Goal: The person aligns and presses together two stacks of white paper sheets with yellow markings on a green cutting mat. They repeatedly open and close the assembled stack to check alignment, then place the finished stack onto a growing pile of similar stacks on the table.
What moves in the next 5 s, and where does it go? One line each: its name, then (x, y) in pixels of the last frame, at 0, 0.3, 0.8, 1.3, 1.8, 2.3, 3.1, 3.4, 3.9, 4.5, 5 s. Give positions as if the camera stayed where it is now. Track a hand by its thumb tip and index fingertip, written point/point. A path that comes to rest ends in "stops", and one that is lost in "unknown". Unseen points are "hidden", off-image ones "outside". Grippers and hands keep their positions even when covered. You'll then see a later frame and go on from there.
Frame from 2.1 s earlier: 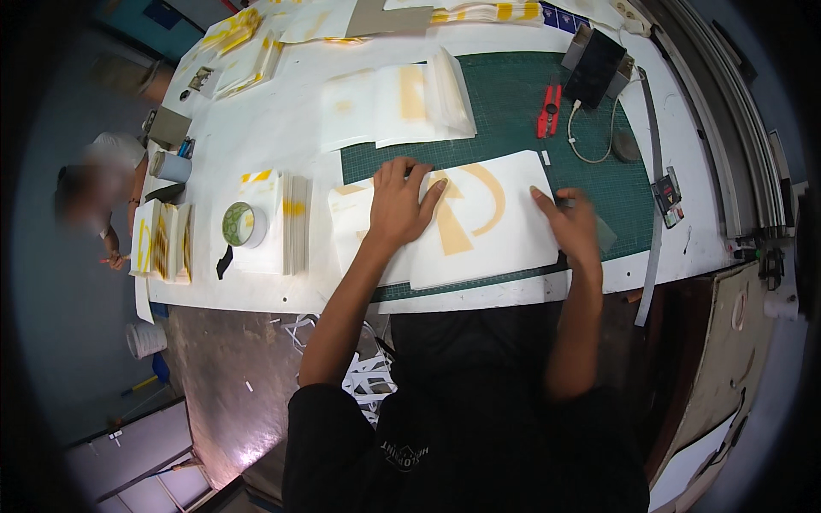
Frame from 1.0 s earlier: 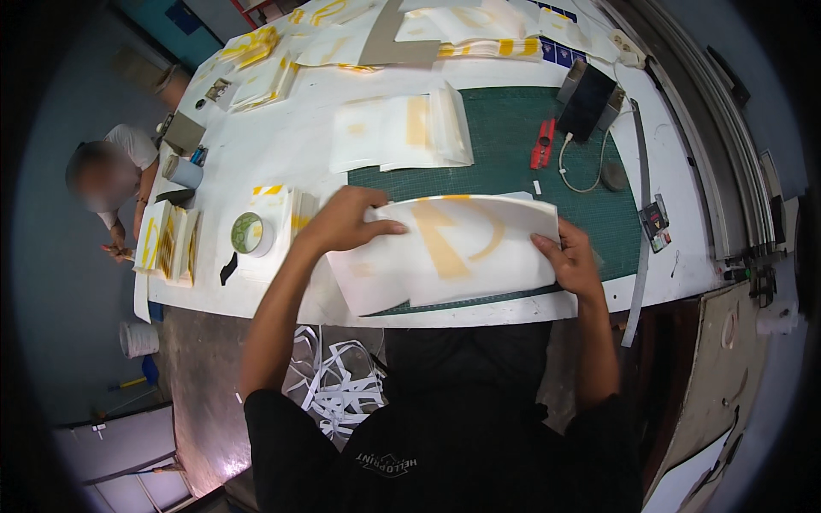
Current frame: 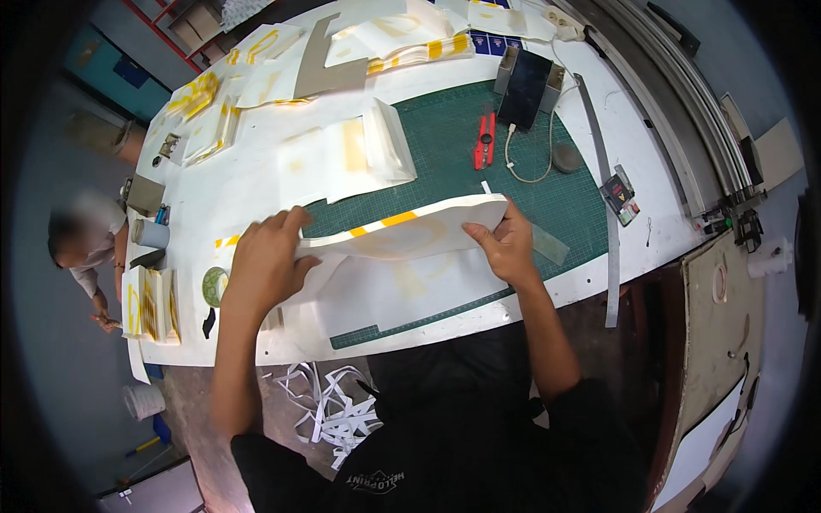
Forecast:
stack of white paper sheets with yellow print: (391, 235) (369, 236) (377, 251) (397, 258) (392, 268) (392, 272) (393, 268) (404, 269) (395, 275) (394, 275) (402, 274)
left hand: (315, 261)/(303, 226) (264, 270)/(240, 250) (302, 260)/(281, 251) (312, 302)/(284, 288) (308, 300)/(283, 286) (312, 312)/(287, 298) (321, 286)/(314, 275) (304, 275)/(273, 268) (417, 285)/(395, 244) (412, 285)/(383, 244) (410, 286)/(380, 246)
right hand: (464, 226)/(471, 203) (467, 225)/(476, 205) (461, 235)/(466, 214) (474, 253)/(479, 226) (470, 248)/(477, 218) (475, 246)/(482, 228) (467, 237)/(475, 230) (470, 242)/(480, 234) (468, 245)/(483, 237) (471, 248)/(491, 244) (485, 253)/(503, 254)

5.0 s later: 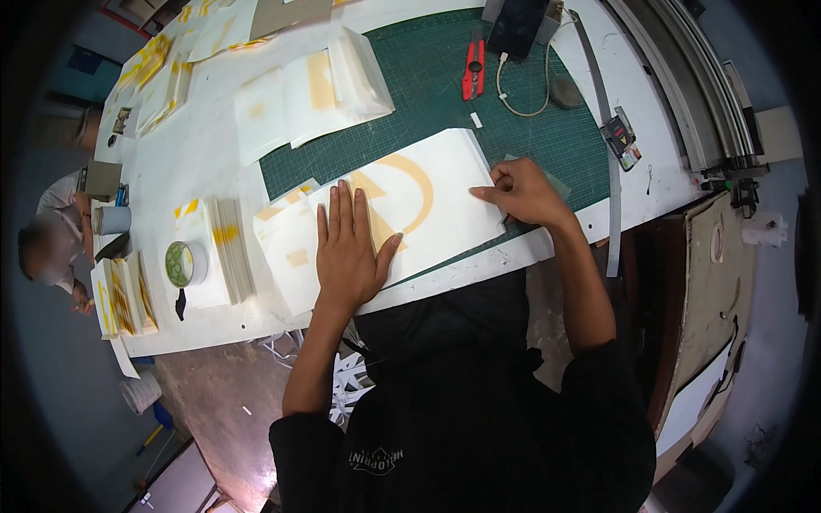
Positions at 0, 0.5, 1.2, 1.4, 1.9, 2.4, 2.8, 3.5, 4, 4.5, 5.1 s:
right hand: (476, 194)/(495, 195) (478, 195)/(495, 198) (491, 200)/(510, 198) (467, 163)/(474, 137) (455, 175)/(455, 145) (455, 174)/(461, 149) (454, 175)/(461, 149) (454, 175)/(460, 147) (448, 177)/(455, 144) (470, 183)/(481, 172) (433, 245)/(428, 208)

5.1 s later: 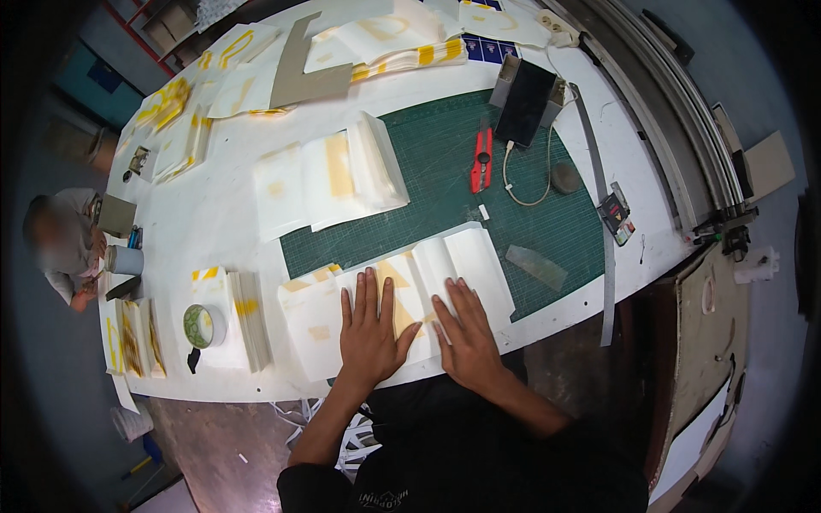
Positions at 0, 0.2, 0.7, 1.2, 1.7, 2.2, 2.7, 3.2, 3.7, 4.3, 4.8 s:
left hand: (416, 324)/(383, 281) (416, 323)/(387, 280) (412, 325)/(408, 284) (408, 324)/(406, 283) (412, 323)/(411, 286) (417, 324)/(412, 286) (412, 327)/(408, 290) (414, 327)/(410, 290) (419, 325)/(415, 290) stops
right hand: (443, 328)/(440, 296) (421, 338)/(419, 303) (423, 344)/(422, 308) (432, 324)/(426, 296) (430, 329)/(423, 297) (433, 295)/(430, 274) (425, 301)/(426, 275) (428, 301)/(430, 276) (435, 300)/(434, 274) (436, 301)/(435, 275) (445, 276)/(433, 243)

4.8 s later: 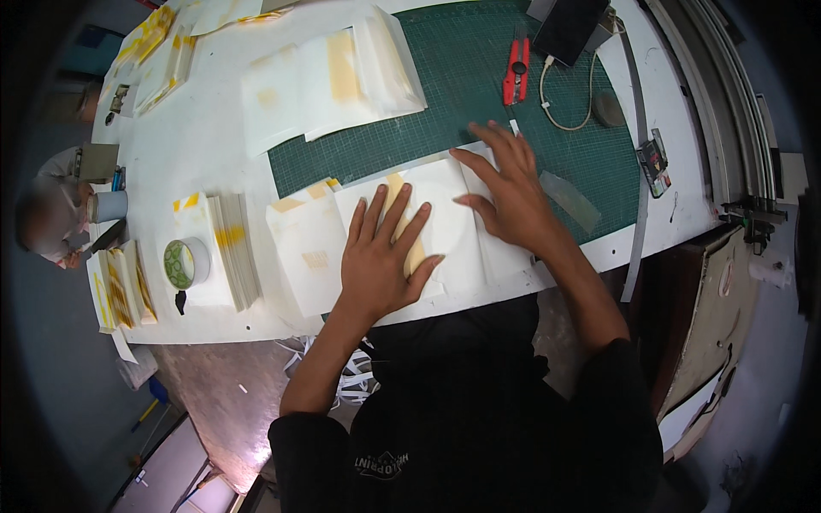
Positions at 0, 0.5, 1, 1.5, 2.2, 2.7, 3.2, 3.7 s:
translucent plastic creasing strip: (571, 201) (571, 201) (525, 212) (444, 139) (559, 195) (566, 204) stops
left hand: (435, 256)/(428, 206) (438, 259)/(427, 205) (438, 264)/(425, 205) (440, 267)/(427, 209) (439, 263)/(422, 204) (428, 252)/(405, 192) (434, 255)/(428, 204) (432, 256)/(452, 223)
right hand: (463, 199)/(452, 160) (492, 285)/(487, 227) (535, 226)/(545, 201) (460, 154)/(455, 128) (561, 211)/(572, 189) (472, 290)/(478, 252) (514, 252)/(539, 228) (516, 250)/(538, 235)

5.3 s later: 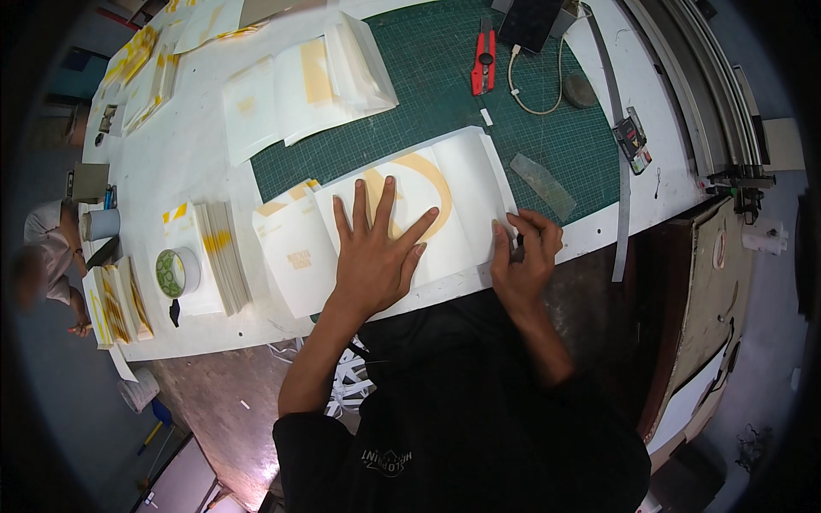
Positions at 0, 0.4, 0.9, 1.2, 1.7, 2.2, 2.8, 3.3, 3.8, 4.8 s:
left hand: (416, 244)/(433, 212) (394, 235)/(391, 210) (407, 241)/(401, 207) (403, 241)/(397, 203) (418, 263)/(414, 209) (432, 282)/(420, 208) (439, 281)/(434, 221) (424, 266)/(418, 223) (417, 262)/(413, 221) (419, 258)/(410, 222)
right hand: (498, 228)/(508, 214) (424, 280)/(439, 251) (423, 286)/(439, 252) (436, 283)/(444, 243) (457, 257)/(463, 227) (466, 232)/(486, 219) (463, 250)/(470, 219) (440, 275)/(442, 241) (453, 245)/(462, 224) (455, 265)/(461, 218)

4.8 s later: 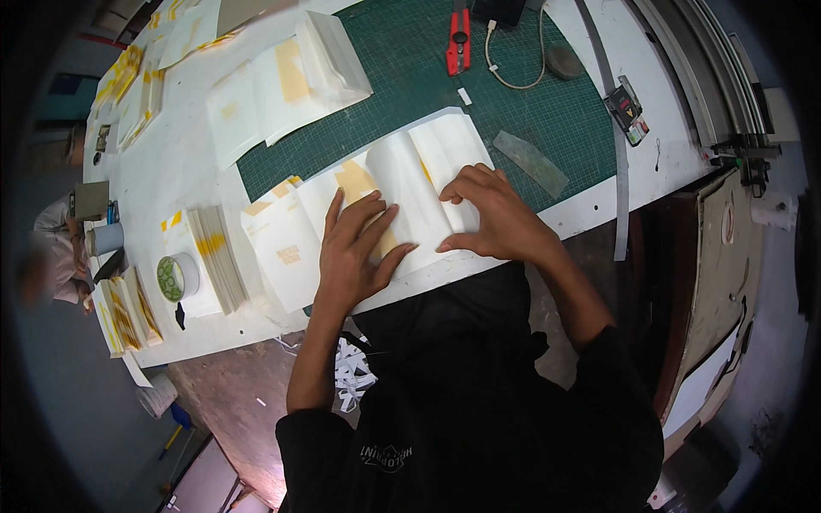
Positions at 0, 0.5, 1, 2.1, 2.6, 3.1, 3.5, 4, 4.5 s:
translucent plastic creasing strip: (531, 163) (531, 163) (531, 163) (531, 163) (531, 163) (531, 163) (515, 151) (440, 208) (399, 112)
right hand: (444, 251)/(447, 202) (452, 251)/(448, 201) (457, 248)/(449, 203) (427, 187)/(433, 136) (441, 207)/(451, 160) (403, 136)/(420, 105) (498, 148)/(526, 124) (458, 220)/(462, 198) (418, 117)/(417, 101)

